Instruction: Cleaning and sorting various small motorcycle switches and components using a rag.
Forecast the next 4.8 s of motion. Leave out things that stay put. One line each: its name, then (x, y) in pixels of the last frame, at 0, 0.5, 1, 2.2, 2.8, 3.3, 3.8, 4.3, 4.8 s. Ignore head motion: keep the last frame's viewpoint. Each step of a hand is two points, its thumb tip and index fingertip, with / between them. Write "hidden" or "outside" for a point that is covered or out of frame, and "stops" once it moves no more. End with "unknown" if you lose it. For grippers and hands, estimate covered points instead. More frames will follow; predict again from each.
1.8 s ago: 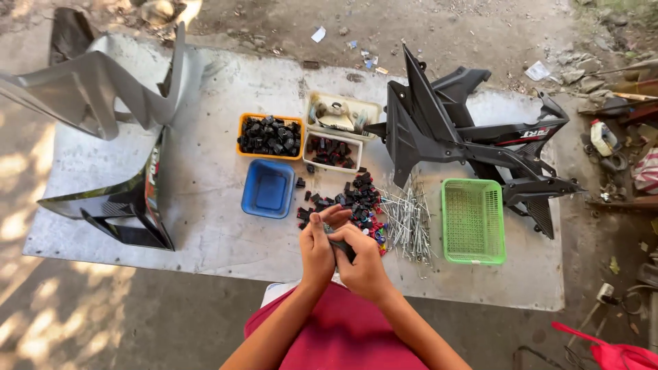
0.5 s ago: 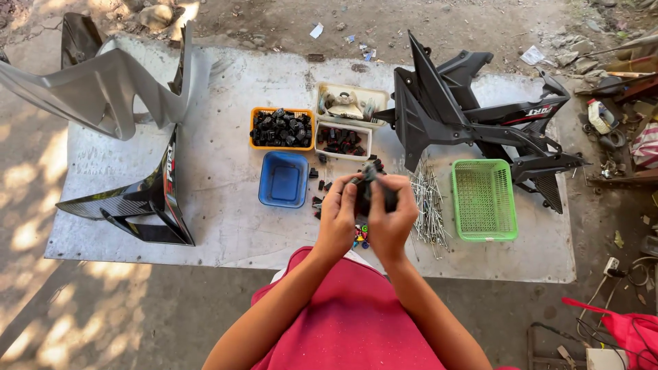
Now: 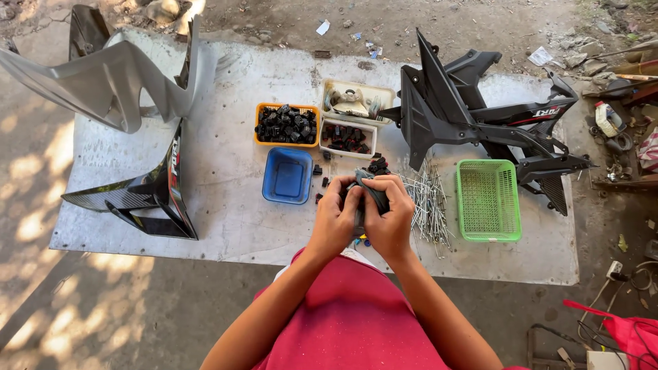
gray-blue rag: (366, 195) (374, 206) (354, 202) (343, 200) (339, 176) (345, 181) (348, 185) (352, 189) (342, 202)
black plastic switch: hidden (336, 191) hidden hidden (294, 120) hidden hidden hidden hidden
left hand: (359, 188)/(365, 181) (351, 178)/(344, 184) (336, 170)/(358, 186) (313, 165)/(342, 174) (299, 128)/(293, 116) unknown
right hand: (363, 186)/(363, 181) (378, 203)/(382, 188) (350, 192)/(346, 186) (347, 197)/(342, 195) (354, 170)/(353, 168) (353, 188)/(351, 184) (358, 189)/(366, 183) (353, 200)/(354, 194) (335, 204)/(332, 200)

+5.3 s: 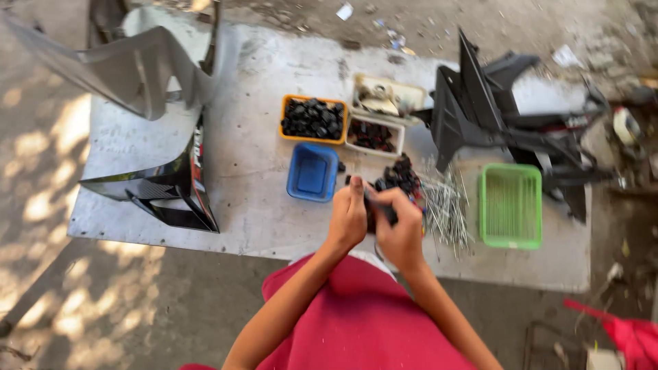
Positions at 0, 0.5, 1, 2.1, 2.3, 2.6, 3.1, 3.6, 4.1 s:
gray-blue rag: (378, 211) (406, 223) (446, 198) (398, 224) (385, 215) (375, 207) (373, 207) (380, 201) (385, 208)
black plastic switch: hidden hidden (425, 196) (348, 198) (340, 198) (300, 137) (301, 119) hidden hidden
left hand: (354, 178)/(380, 201) (392, 173)/(394, 192) (450, 199)/(439, 186) (387, 217)/(391, 229) (351, 186)/(346, 187) (306, 134)/(303, 132) (305, 117)/(303, 110) (325, 137)/(322, 134) (346, 191)/(348, 187)
right hand: (375, 209)/(371, 207) (413, 214)/(413, 208) (445, 196)/(440, 194) (400, 218)/(402, 220) (381, 211)/(384, 208) (377, 203)/(377, 197) (363, 208)/(363, 205) (366, 201)/(372, 201) (385, 209)/(387, 203)

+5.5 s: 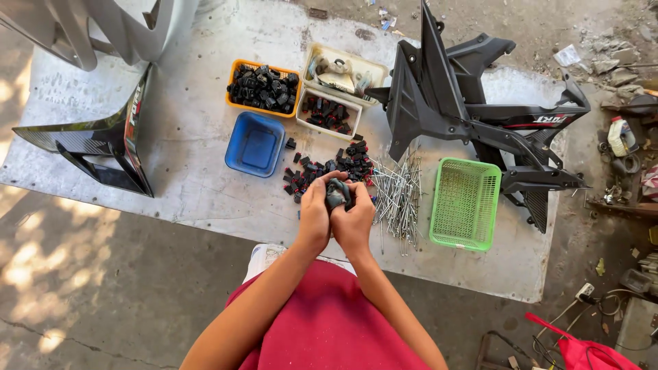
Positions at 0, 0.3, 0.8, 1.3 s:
gray-blue rag: (337, 194) (344, 208) (363, 199) (319, 190)
left hand: (316, 180)/(336, 173) (326, 182)/(344, 177) (344, 179)/(359, 168) (304, 171)/(321, 164)
right hand: (342, 202)/(337, 192) (345, 209)/(342, 201) (361, 198)/(360, 191) (319, 195)/(315, 182)

